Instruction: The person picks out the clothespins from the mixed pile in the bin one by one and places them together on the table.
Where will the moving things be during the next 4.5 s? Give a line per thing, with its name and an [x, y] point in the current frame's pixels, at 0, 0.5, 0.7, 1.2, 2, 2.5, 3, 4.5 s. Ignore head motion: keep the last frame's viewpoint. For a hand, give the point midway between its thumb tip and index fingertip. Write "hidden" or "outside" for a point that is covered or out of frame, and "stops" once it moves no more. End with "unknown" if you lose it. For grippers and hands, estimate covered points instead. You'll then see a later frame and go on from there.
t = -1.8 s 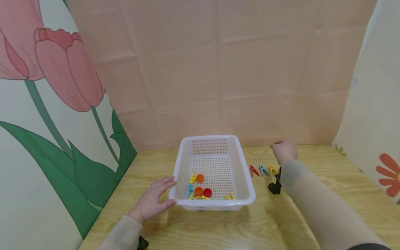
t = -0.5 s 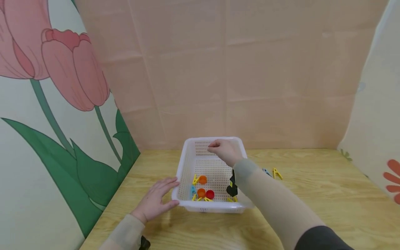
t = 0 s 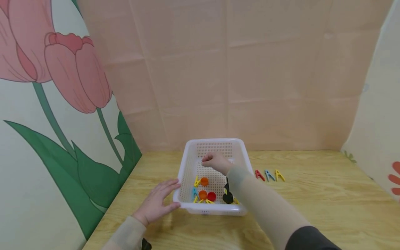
yellow clothespin: [197, 182] [197, 182] [197, 182] [196, 183] [196, 184] [197, 182] [196, 174] [227, 144]
right hand: [209, 164] [206, 177] [204, 179] [205, 184] [209, 186] [209, 184] [208, 176] [239, 149]

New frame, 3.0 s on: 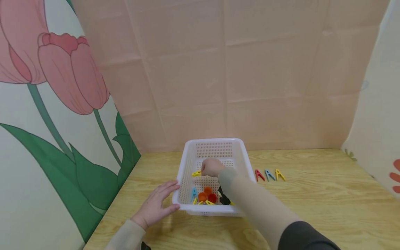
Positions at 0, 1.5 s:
yellow clothespin: [197, 174] [226, 143]
right hand: [209, 175] [239, 147]

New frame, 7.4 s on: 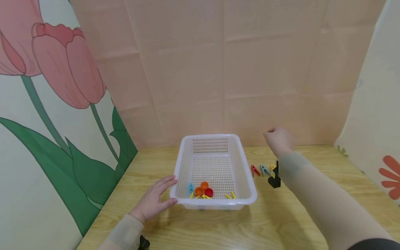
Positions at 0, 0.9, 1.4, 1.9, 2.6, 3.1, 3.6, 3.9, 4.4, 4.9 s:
light blue clothespin: [191, 188] [191, 188] [191, 188] [191, 188] [191, 188] [197, 185] [197, 185] [199, 185] [194, 176] [197, 164]
right hand: [272, 134] [211, 147] [200, 178] [201, 193] [201, 192] [208, 184] [209, 186] [211, 183] [206, 176] [210, 166]

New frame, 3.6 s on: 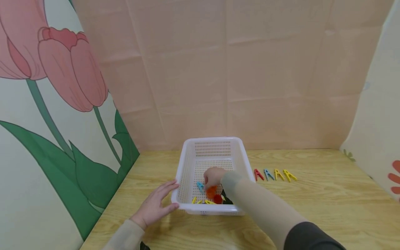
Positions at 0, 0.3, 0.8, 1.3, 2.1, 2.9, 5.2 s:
light blue clothespin: [201, 187] [202, 186] [198, 178] [201, 166] [216, 151] [238, 142] [263, 187]
right hand: [213, 188] [215, 185] [209, 178] [213, 167] [231, 152] [252, 145] outside

